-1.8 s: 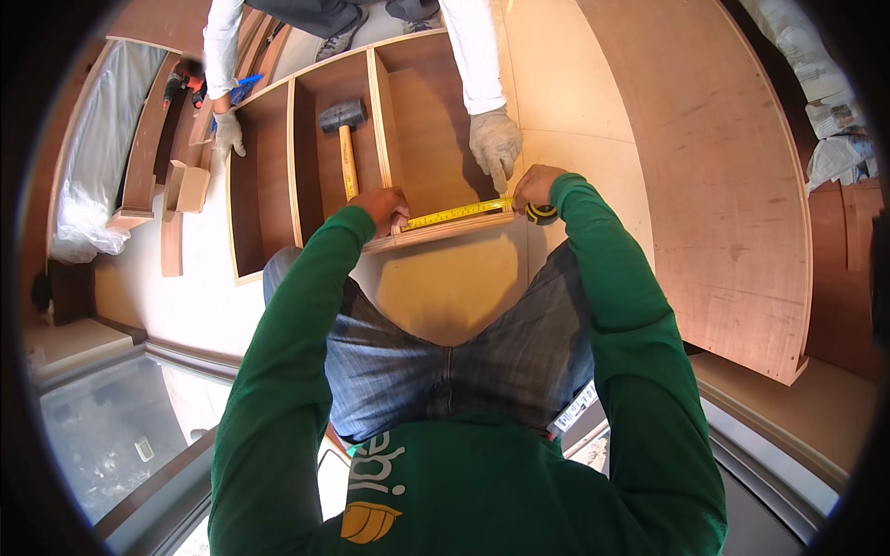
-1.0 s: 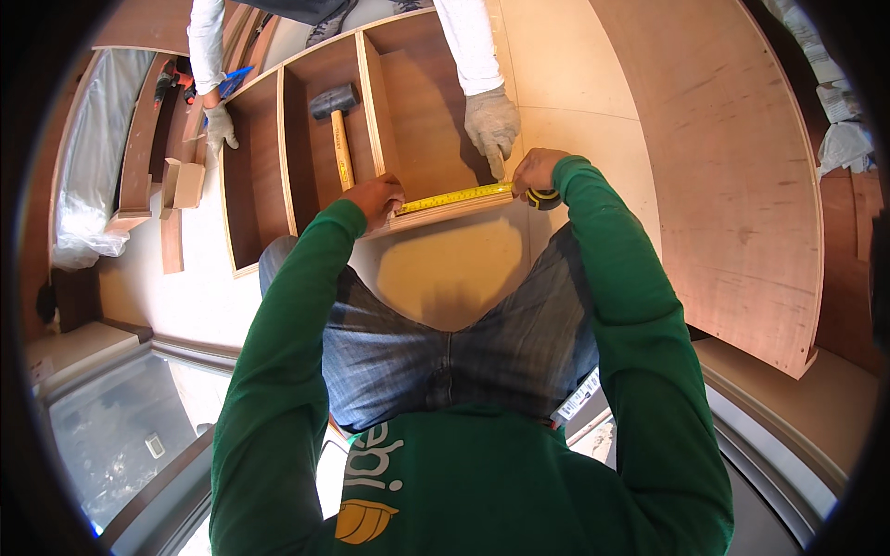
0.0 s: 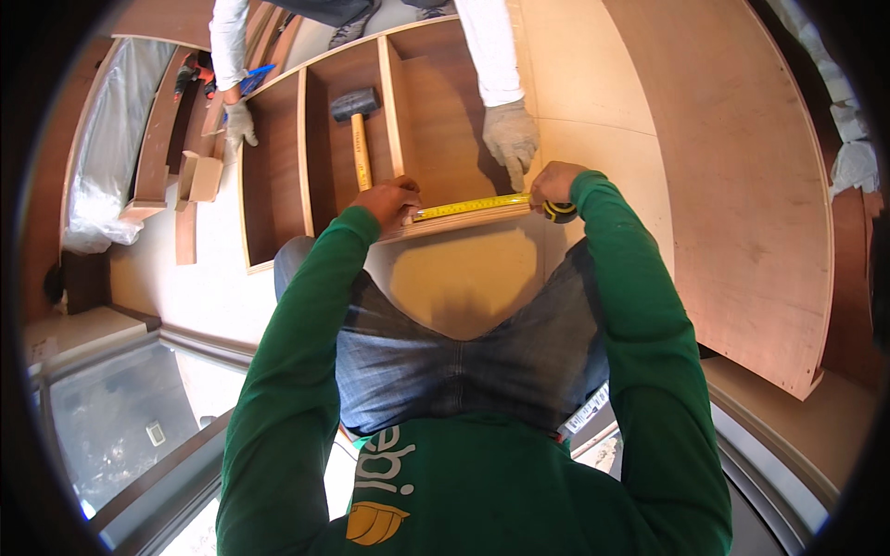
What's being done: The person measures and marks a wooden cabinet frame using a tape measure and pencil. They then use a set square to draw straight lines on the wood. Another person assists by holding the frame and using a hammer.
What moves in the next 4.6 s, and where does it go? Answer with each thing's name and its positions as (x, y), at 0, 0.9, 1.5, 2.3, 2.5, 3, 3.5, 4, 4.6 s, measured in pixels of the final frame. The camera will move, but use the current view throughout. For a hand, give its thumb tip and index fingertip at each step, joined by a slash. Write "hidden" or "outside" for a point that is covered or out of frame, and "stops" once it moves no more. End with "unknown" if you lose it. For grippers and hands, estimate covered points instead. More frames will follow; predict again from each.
left hand: (411, 207)/(417, 207) (425, 252)/(408, 224) (419, 210)/(408, 223) (423, 219)/(408, 230) stops

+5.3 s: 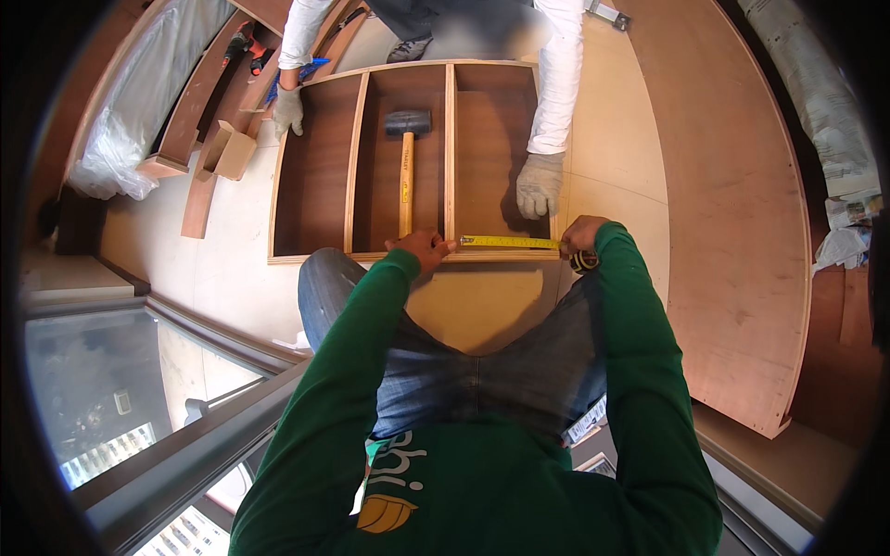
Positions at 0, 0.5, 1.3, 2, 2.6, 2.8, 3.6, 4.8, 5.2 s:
yellow and black tape measure: (583, 261) (587, 259) (593, 256) (581, 261) (496, 263) (468, 258) (434, 270) (439, 273) (440, 274)
left hand: (455, 245)/(435, 251) (461, 242)/(443, 250) (429, 220)/(426, 222) (433, 227)/(435, 224) (295, 235)/(299, 231) (298, 239)/(303, 234) (285, 248)/(286, 243) stops
right hand: (564, 251)/(564, 253) (573, 255)/(569, 257) (576, 243)/(572, 248) (560, 245)/(564, 248) (480, 240)/(483, 238) (450, 239)/(454, 237) (417, 245)/(431, 246) (417, 247)/(430, 252) (418, 248)/(431, 253)

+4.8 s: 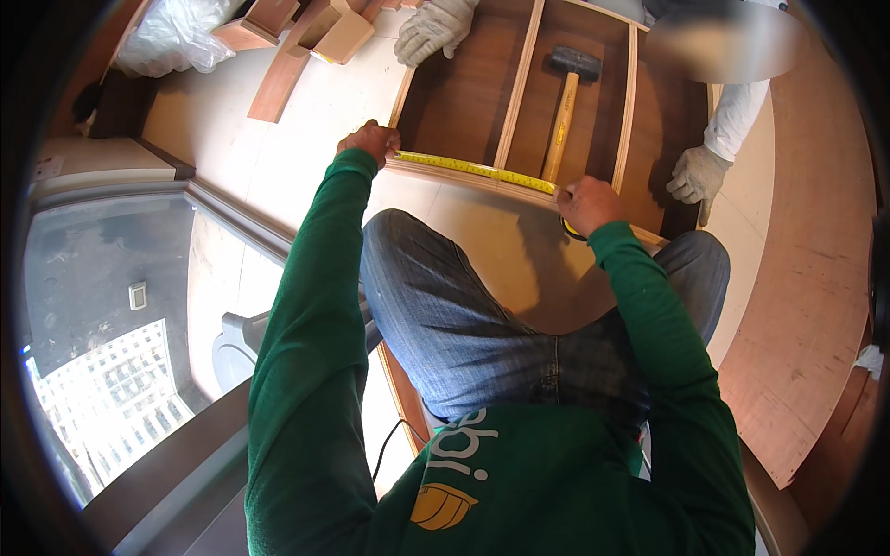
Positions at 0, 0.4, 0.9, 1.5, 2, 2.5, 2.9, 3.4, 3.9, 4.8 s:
yellow and black tape measure: (573, 229) (574, 231) (571, 229) (570, 229) (569, 228) (569, 229) (572, 229) (590, 226) (672, 269) (653, 272)
left hand: (388, 152)/(392, 147) (389, 153)/(393, 148) (382, 153)/(391, 149) (378, 152)/(389, 150) (377, 152)/(388, 149) (377, 151)/(389, 150) (383, 153)/(392, 150) (393, 140)/(400, 140) (494, 169)/(497, 167) (486, 174)/(488, 167)
right hand: (561, 194)/(570, 203) (562, 195)/(570, 205) (561, 195)/(569, 205) (560, 196)/(568, 205) (560, 195)/(568, 205) (559, 196)/(569, 205) (560, 195)/(569, 203) (576, 193)/(584, 202) (662, 236)/(665, 239) (647, 239)/(649, 239)

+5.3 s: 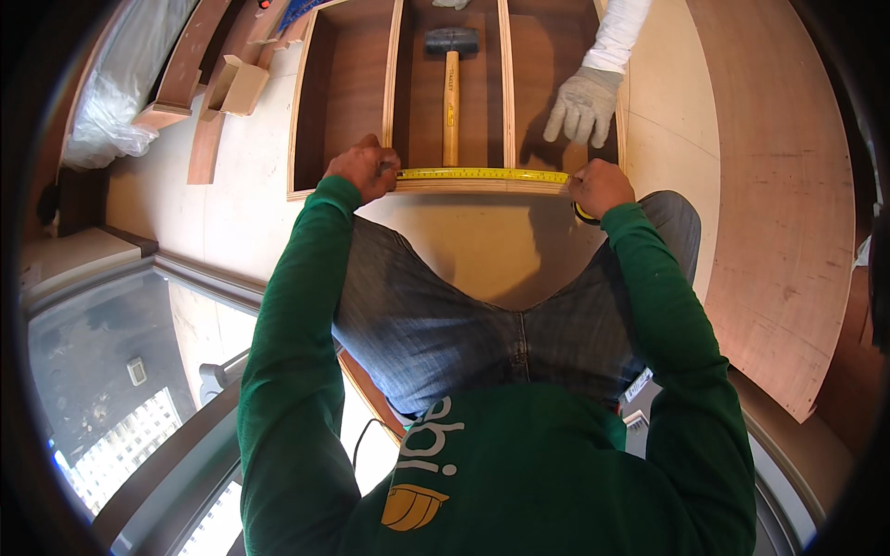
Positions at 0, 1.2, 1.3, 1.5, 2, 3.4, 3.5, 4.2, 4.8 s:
yellow and black tape measure: (585, 213) (693, 231) (692, 233) (679, 230) (666, 223) (552, 212) (556, 210) (593, 248) (606, 234)
left hand: (392, 173)/(391, 169) (512, 160)/(512, 157) (516, 160)/(516, 156) (507, 168)/(504, 164) (500, 167)/(498, 162) (567, 504)/(631, 532) (476, 499)/(505, 537) (355, 136)/(350, 137) (356, 154)/(345, 171)
right hand: (573, 183)/(578, 183) (676, 201)/(682, 201) (675, 202)/(681, 202) (662, 201)/(663, 200) (648, 196)/(650, 197) (545, 183)/(553, 189) (535, 182)/(543, 188) (548, 216)/(581, 230) (604, 186)/(603, 211)

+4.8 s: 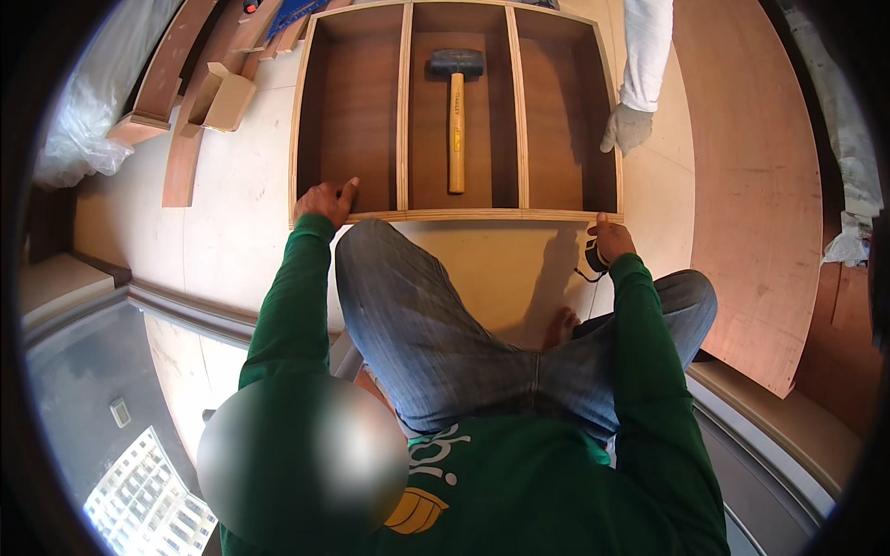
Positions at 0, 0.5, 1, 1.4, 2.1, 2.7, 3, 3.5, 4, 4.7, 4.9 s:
yellow and black tape measure: (597, 256) (585, 249) (585, 256) (582, 261) (668, 188) (619, 182) (619, 181) (624, 185) (631, 192) stops
left hand: (357, 181)/(342, 198) (342, 204)/(341, 207) (426, 149)/(411, 153) (517, 197)/(495, 204) (519, 198)/(490, 210) (520, 200)/(497, 216) (520, 203)/(497, 216) (526, 207)/(494, 220) (532, 207)/(495, 227) stops
right hand: (596, 212)/(592, 233) (592, 210)/(585, 225) (591, 217)/(585, 234) (584, 216)/(582, 235) (672, 154)/(663, 171) (601, 178)/(621, 178) (602, 178)/(620, 175) (635, 139)/(639, 135) (502, 95)/(504, 110) (498, 121)/(499, 125) (503, 116)/(506, 122)

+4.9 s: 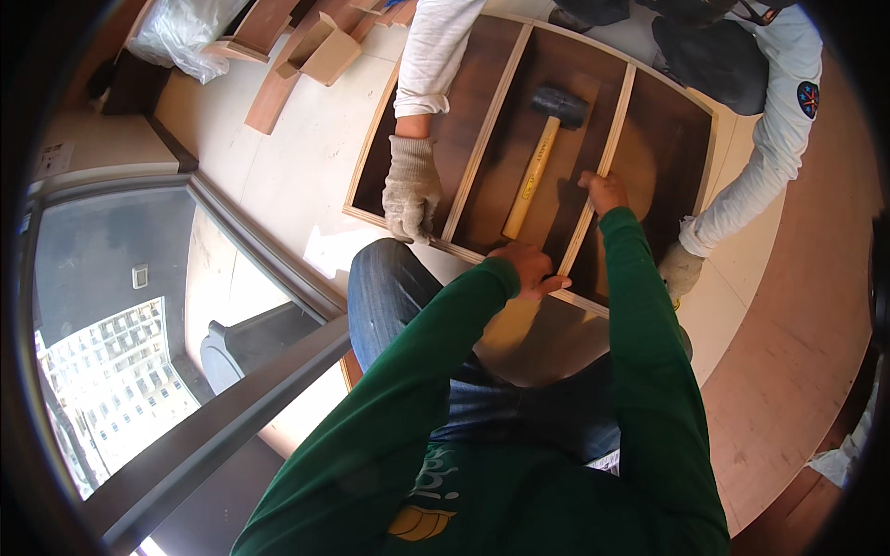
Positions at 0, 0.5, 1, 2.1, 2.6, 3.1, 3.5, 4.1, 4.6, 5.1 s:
left hand: (569, 284)/(531, 285) (572, 280)/(538, 278) (574, 278)/(545, 274) (571, 277)/(540, 272) (572, 277)/(542, 271) (571, 269)/(546, 268) (542, 252)/(538, 251) (543, 253)/(539, 247) stops
right hand: (584, 176)/(586, 181) (588, 161)/(595, 175) (602, 301)/(606, 276) (585, 304)/(581, 279) stops

